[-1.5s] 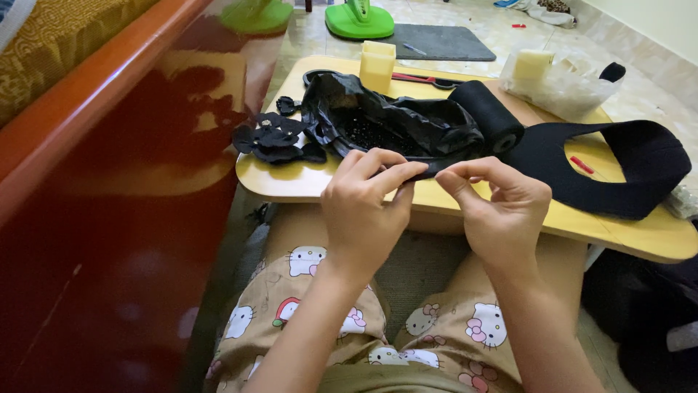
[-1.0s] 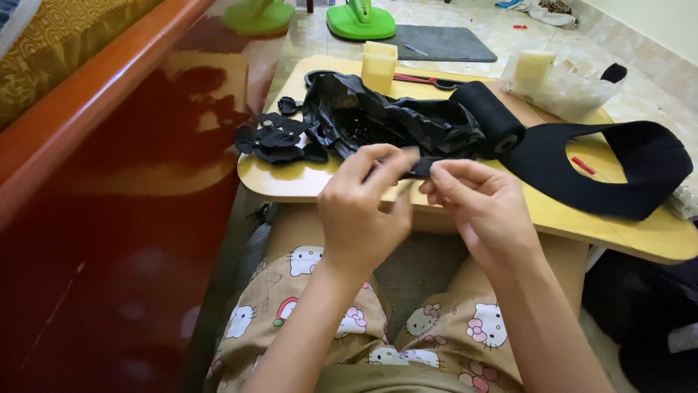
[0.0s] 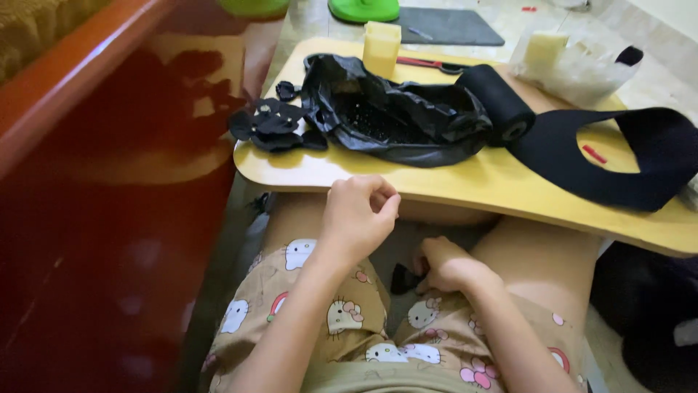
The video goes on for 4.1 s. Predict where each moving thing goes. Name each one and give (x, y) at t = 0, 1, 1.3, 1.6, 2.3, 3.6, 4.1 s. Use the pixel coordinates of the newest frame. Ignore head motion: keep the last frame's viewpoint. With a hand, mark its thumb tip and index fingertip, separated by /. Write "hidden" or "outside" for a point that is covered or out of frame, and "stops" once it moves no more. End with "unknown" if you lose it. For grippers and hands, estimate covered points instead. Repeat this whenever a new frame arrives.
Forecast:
black fabric bow with rhinestone center: (409, 281) (419, 175) (422, 178) (420, 172) (409, 198) (425, 192) (428, 193)
left hand: (397, 199)/(398, 199) (429, 175)/(435, 165) (428, 171)/(437, 174) (426, 176)/(430, 171) (427, 185)/(423, 184) (429, 203)/(447, 185) (437, 204)/(447, 188)
right hand: (418, 293)/(422, 277) (452, 162)/(454, 144) (457, 161)/(457, 158) (457, 154)/(453, 161) (453, 169)/(455, 166) (437, 171)/(434, 172) (476, 161)/(478, 165)

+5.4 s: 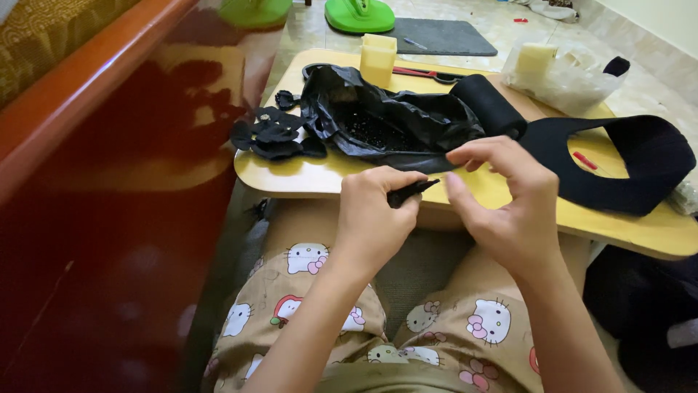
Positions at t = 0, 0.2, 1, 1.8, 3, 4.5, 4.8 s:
black fabric bow with rhinestone center: (407, 193) (406, 193) (420, 185) (415, 180) (402, 180) (410, 197) (420, 197)
left hand: (417, 193)/(430, 177) (420, 190)/(433, 175) (432, 186)/(430, 184) (418, 177)/(422, 176) (412, 170)/(414, 166) (417, 170)/(425, 175) (427, 169)/(434, 172)
right hand: (450, 172)/(449, 160) (430, 179)/(436, 184) (458, 162)/(455, 168) (456, 171)/(439, 176) (432, 180)/(432, 170) (445, 168)/(440, 176) (456, 159)/(442, 180)

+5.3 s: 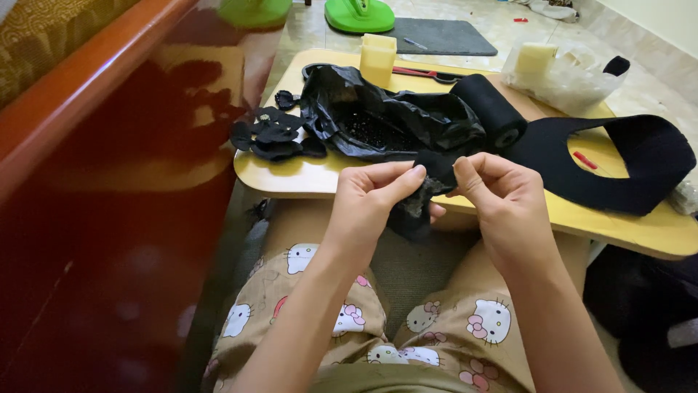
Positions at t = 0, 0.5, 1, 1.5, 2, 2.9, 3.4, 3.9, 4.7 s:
black fabric bow with rhinestone center: (421, 195) (419, 196) (423, 154) (401, 160) (409, 160) (408, 194) (413, 196) stops
left hand: (427, 172)/(433, 165) (421, 166)/(426, 161) (396, 157)/(394, 157) (394, 148)/(405, 156) (406, 151)/(415, 157) (425, 169)/(418, 180) (437, 182)/(428, 200) (440, 190)/(403, 213) (432, 191)/(417, 215)
right hand: (458, 158)/(449, 180) (444, 166)/(437, 184) (444, 172)/(455, 162) (453, 160)/(456, 148) (438, 172)/(446, 154) (440, 167)/(436, 165) (447, 171)/(437, 181) (432, 177)/(433, 169) (426, 180)/(431, 174)

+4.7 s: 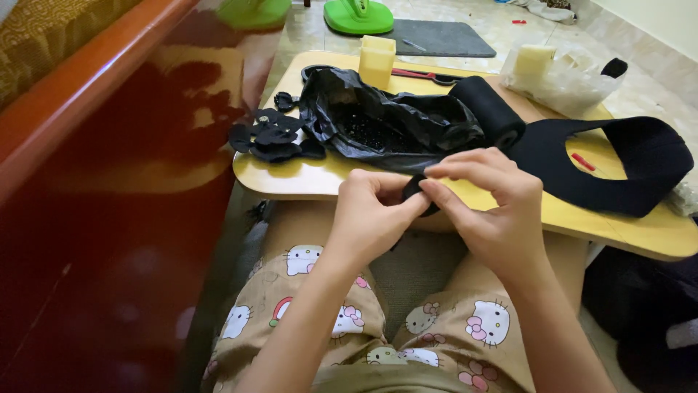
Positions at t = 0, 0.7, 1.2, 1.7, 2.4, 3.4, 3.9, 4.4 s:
black fabric bow with rhinestone center: (416, 194) (411, 208) (422, 202) (426, 208) (409, 195) (423, 195) (404, 190) (399, 187)
left hand: (430, 192)/(415, 215) (424, 205)/(421, 219) (427, 210)/(431, 206) (427, 195)/(432, 196) (419, 171)/(417, 169) (420, 183)/(423, 175) (404, 169)/(407, 161) (396, 164)/(398, 157)
right hand: (424, 181)/(429, 175) (421, 193)/(423, 187) (455, 158)/(456, 191) (447, 176)/(440, 185) (448, 173)/(442, 171) (455, 177)/(451, 181) (441, 191)/(431, 186) (449, 185)/(440, 181)

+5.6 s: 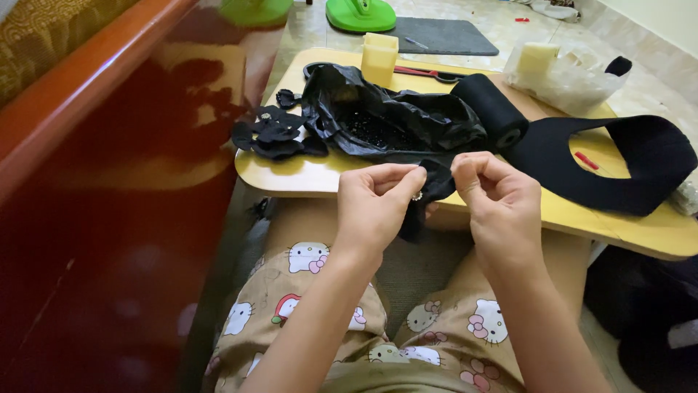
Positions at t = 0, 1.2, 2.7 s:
black fabric bow with rhinestone center: (421, 196) (428, 209) (426, 206)
left hand: (432, 174)/(434, 165) (440, 203)/(439, 193) (427, 200)/(429, 187)
right hand: (454, 162)/(452, 184) (446, 164)/(444, 168) (455, 172)/(455, 179)

